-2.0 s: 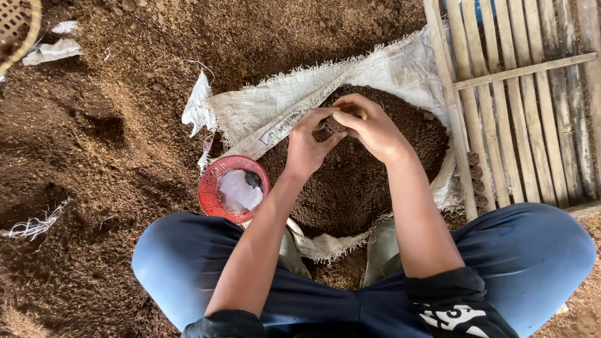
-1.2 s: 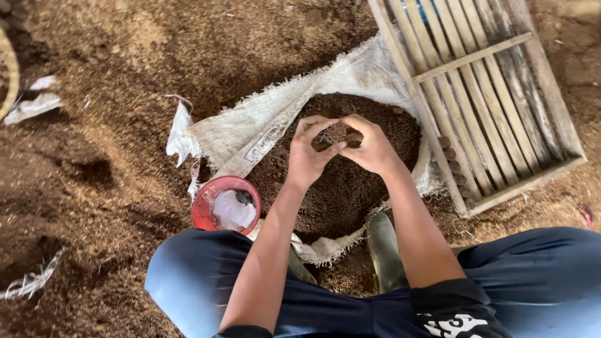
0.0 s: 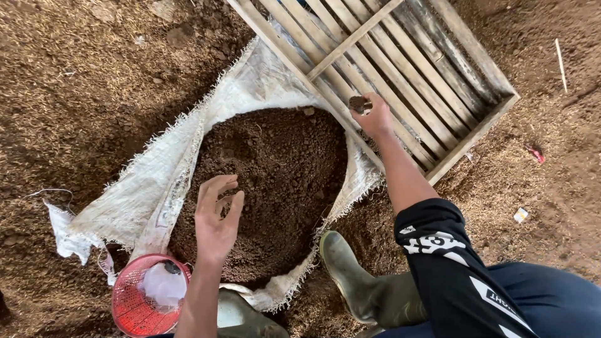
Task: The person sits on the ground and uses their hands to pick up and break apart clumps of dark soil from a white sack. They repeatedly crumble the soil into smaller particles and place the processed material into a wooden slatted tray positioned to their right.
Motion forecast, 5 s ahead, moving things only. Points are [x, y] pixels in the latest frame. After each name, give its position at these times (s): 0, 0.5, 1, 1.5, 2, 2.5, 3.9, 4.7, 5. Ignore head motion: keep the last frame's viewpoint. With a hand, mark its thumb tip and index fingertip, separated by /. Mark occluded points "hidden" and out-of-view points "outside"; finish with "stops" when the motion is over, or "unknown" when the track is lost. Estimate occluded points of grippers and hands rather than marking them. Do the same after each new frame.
small soil-filled plastic bag: [359, 104] [352, 111] [353, 116] [353, 116] [354, 118] hidden hidden [350, 127] [350, 127]
left hand: [241, 193]/[235, 176] [242, 194]/[236, 178] [243, 193]/[239, 177] [245, 193]/[240, 178] [246, 194]/[241, 179] [245, 195]/[240, 180] [149, 247]/[150, 239] [175, 280]/[175, 276] [169, 281]/[166, 279]
right hand: [352, 113]/[362, 101] [347, 121]/[353, 107] [352, 127]/[354, 112] [352, 113]/[347, 112] [348, 116]/[348, 117] [341, 114]/[346, 116] [242, 208]/[228, 202] [217, 216]/[214, 214] [211, 226]/[209, 222]

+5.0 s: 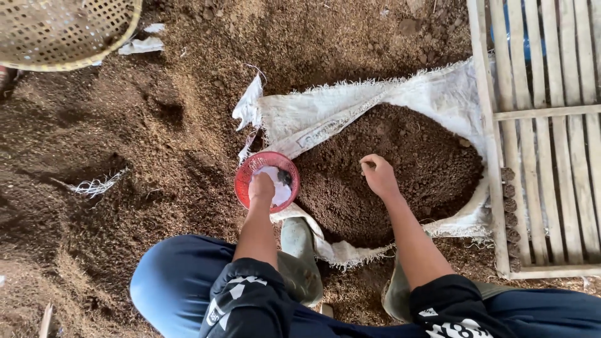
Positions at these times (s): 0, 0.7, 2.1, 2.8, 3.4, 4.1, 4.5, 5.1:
small clear plastic bag: hidden hidden [266, 183] [394, 124] [388, 136] [394, 132] [388, 124] [385, 123]
left hand: [269, 186]/[266, 184] [268, 183]/[262, 181] [251, 163]/[249, 163] [381, 120]/[380, 111] [384, 125]/[381, 122] [388, 132]/[386, 129] [382, 119]/[376, 116] [376, 119]/[373, 113]
right hand: [365, 164]/[361, 162] [347, 179]/[347, 177] [274, 198]/[275, 178] [414, 131]/[421, 115] [391, 132]/[390, 129] [400, 126]/[396, 127] [380, 138]/[389, 129] [395, 125]/[395, 123]

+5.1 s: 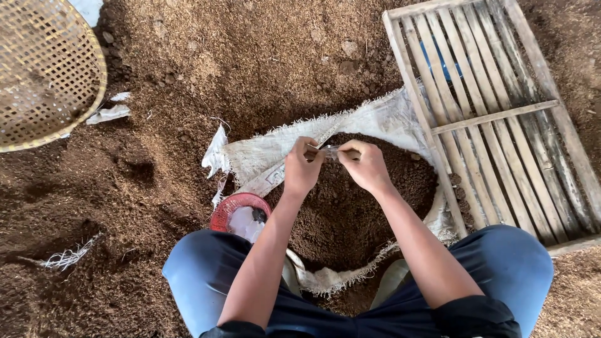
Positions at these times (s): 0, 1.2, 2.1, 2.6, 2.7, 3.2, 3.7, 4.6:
small clear plastic bag: [329, 153] [324, 155] [320, 163] [312, 159] [313, 158] [317, 158] [316, 158] [310, 158]
left hand: [320, 150]/[317, 145] [315, 158]/[323, 156] [321, 167]/[324, 162] [313, 164]/[316, 160] [314, 162]/[316, 158] [318, 163]/[320, 160] [317, 164]/[319, 160] [309, 164]/[312, 158]
right hand: [337, 154]/[338, 152] [328, 159]/[329, 155] [358, 155]/[354, 157] [338, 167]/[337, 159] [336, 162]/[340, 158] [340, 162]/[340, 166] [329, 170]/[336, 165] [318, 175]/[314, 169]

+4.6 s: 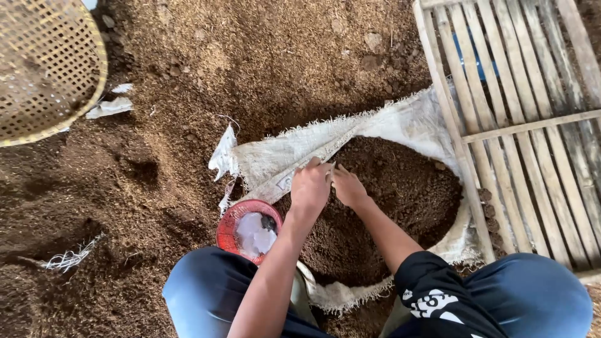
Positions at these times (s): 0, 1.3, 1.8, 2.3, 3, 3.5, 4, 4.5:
right hand: [334, 184]/[329, 176] [346, 179]/[342, 170] [350, 169]/[357, 169] [345, 171]/[346, 160] [356, 166]/[353, 165] [354, 184]/[352, 182] [346, 180]/[343, 174] [345, 161]/[347, 157]

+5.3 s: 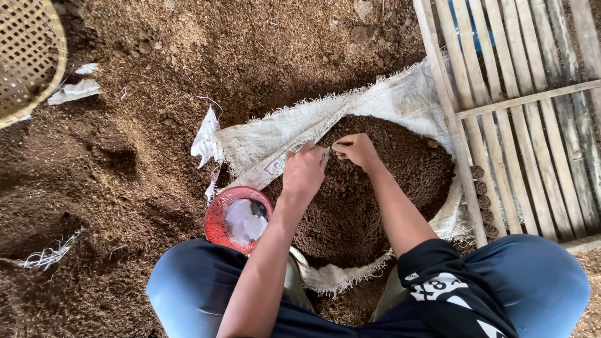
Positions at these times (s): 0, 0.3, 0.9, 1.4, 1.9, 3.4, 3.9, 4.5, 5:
small clear plastic bag: [326, 155] [326, 156] [319, 157] [329, 156] [322, 157] [335, 169] stops
left hand: [322, 160]/[326, 154] [321, 160]/[326, 156] [315, 160]/[321, 154] [324, 163]/[330, 156] [318, 163]/[324, 156] [325, 176]/[327, 177] [333, 177]/[333, 171] stops
right hand: [335, 148]/[337, 144] [329, 153]/[330, 148] [319, 162]/[326, 171] [341, 144]/[343, 143] [355, 160]/[346, 144] [363, 119]/[351, 136] [380, 110]/[371, 134] [374, 114]/[366, 139] [371, 116]/[366, 142]

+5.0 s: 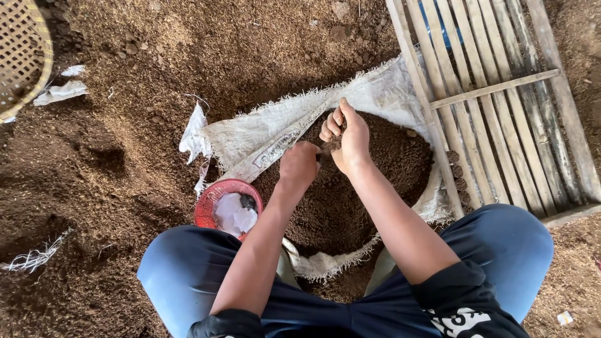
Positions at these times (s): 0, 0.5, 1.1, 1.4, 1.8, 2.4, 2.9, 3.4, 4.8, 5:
left hand: [315, 167]/[315, 156] [314, 165]/[313, 153] [308, 163]/[310, 155] [311, 160]/[312, 158] [310, 159]/[309, 160] [302, 161]/[308, 154] [307, 165]/[309, 156] [321, 170]/[321, 159] stops
right hand: [345, 100]/[341, 124] [331, 109]/[329, 127] [314, 151]/[316, 146] [311, 158]/[316, 147] [308, 159]/[310, 149] [310, 177]/[316, 159] [317, 161]/[323, 161] [364, 91]/[363, 114] [355, 96]/[353, 123] [341, 102]/[343, 125]

